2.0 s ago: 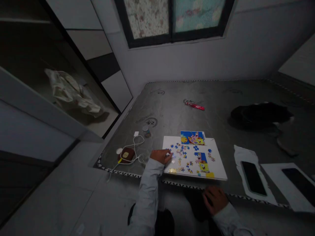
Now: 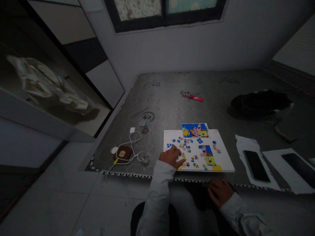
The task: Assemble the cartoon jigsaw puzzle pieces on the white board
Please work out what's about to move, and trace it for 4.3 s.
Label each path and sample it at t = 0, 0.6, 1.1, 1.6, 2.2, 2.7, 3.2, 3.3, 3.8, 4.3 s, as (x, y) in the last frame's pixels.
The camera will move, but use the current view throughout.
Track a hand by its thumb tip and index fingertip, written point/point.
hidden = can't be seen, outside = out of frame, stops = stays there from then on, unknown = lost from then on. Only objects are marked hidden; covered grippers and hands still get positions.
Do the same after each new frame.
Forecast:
left hand: (184, 161)/(180, 155) (183, 159)/(185, 158) (184, 159)/(183, 157) (183, 159)/(183, 157) (182, 157)/(183, 157) (187, 159)/(189, 158) (193, 161)/(192, 159) (192, 160)/(191, 158) (182, 157)/(182, 154) (179, 157)/(179, 156)
right hand: (209, 188)/(208, 189) (210, 188)/(208, 189) (209, 187)/(208, 189) (210, 188)/(208, 189) (209, 188)/(208, 190) (209, 188)/(208, 190) (209, 188)/(208, 190) (209, 187)/(208, 190) (209, 188)/(208, 189) (203, 185)/(203, 190)

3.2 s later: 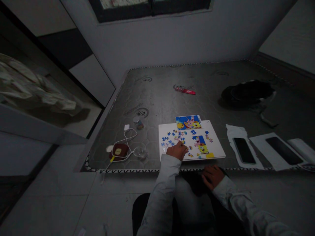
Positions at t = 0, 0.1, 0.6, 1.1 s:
yellow jigsaw piece: (188, 149) (188, 148) (180, 150) (179, 150)
left hand: (187, 151)/(187, 150) (187, 151)/(186, 150) (177, 149)/(177, 147) (174, 149)/(174, 148)
right hand: (203, 174)/(202, 177) (203, 174)/(203, 176) (203, 174)/(203, 176) (197, 172)/(198, 177)

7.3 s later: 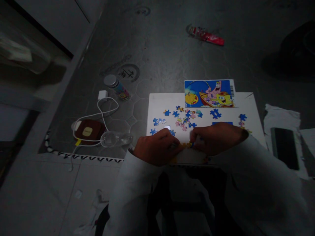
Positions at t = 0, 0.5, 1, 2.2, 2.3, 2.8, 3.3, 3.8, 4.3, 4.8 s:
yellow, red and blue jigsaw piece: (202, 135) (202, 135) (202, 135) (202, 135) (202, 135) (202, 135) (202, 135) (202, 135) (202, 135) (187, 134)
left hand: (182, 146)/(174, 144) (181, 147)/(174, 144) (182, 146)/(175, 144) (194, 152)/(186, 150) (198, 155)/(189, 153) (206, 158)/(203, 155) (204, 162)/(203, 157) (206, 162)/(204, 159) (194, 145)/(201, 147) (184, 134)/(187, 131)
right hand: (195, 147)/(193, 141) (196, 147)/(193, 141) (194, 147)/(191, 137) (213, 149)/(208, 145) (216, 148)/(210, 144) (222, 143)/(221, 140) (224, 140)/(224, 137) (221, 137)/(218, 132) (214, 137)/(211, 134) (204, 141)/(200, 136)

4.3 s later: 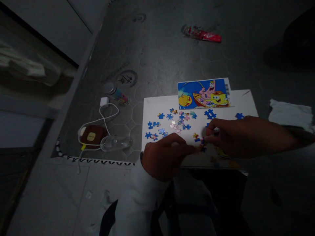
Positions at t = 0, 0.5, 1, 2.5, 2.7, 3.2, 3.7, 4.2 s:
yellow, red and blue jigsaw piece: (196, 137) (182, 136) (185, 138) (176, 142) (175, 143) (174, 145) (174, 137) (178, 138)
left hand: (186, 148)/(194, 149) (176, 137)/(180, 133) (177, 137)/(180, 135) (169, 140)/(170, 140) (168, 140)/(169, 140) (168, 141)/(169, 141) (166, 136)/(167, 137) (172, 134)/(177, 133)
right hand: (210, 139)/(208, 135) (199, 143)/(196, 138) (194, 140)/(190, 139) (183, 138)/(183, 140) (184, 143)/(183, 141) (184, 146)/(184, 143) (186, 141)/(184, 140) (183, 138)/(182, 138)

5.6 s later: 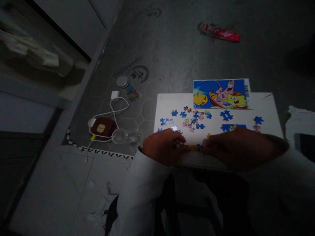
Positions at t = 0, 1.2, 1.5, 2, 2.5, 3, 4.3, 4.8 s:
yellow, red and blue jigsaw piece: (209, 136) (209, 136) (209, 136) (209, 136) (205, 137) (205, 138) (194, 135) (193, 145)
left hand: (187, 149)/(182, 141) (172, 144)/(169, 142) (173, 146)/(170, 141) (174, 146)/(172, 142) (176, 145)/(172, 143) (178, 145)/(173, 143) (181, 150)/(182, 147) (180, 149)/(181, 147)
right hand: (205, 149)/(204, 151) (201, 156)/(206, 159) (201, 156)/(204, 159) (214, 139)/(216, 135) (210, 138)/(208, 135) (207, 137)/(207, 130) (200, 134)/(197, 138) (199, 142)/(196, 143)

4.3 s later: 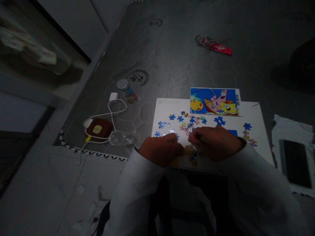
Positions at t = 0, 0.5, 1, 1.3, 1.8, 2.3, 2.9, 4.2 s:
yellow, red and blue jigsaw piece: (190, 139) (188, 148) (189, 138) (188, 145) (190, 141) (186, 145) (187, 147) (193, 143)
left hand: (178, 153)/(178, 150) (176, 152)/(178, 150) (184, 147)/(180, 142) (181, 145)/(179, 146) (183, 146)/(181, 146) (181, 154)/(178, 151) (181, 155)/(179, 153) (182, 152)/(178, 151)
right hand: (196, 138)/(193, 142) (194, 145)/(191, 146) (194, 141)/(193, 144) (192, 146)/(191, 148) (193, 142)/(190, 142) (190, 143)/(184, 144) (189, 142)/(186, 144) (197, 140)/(196, 142)

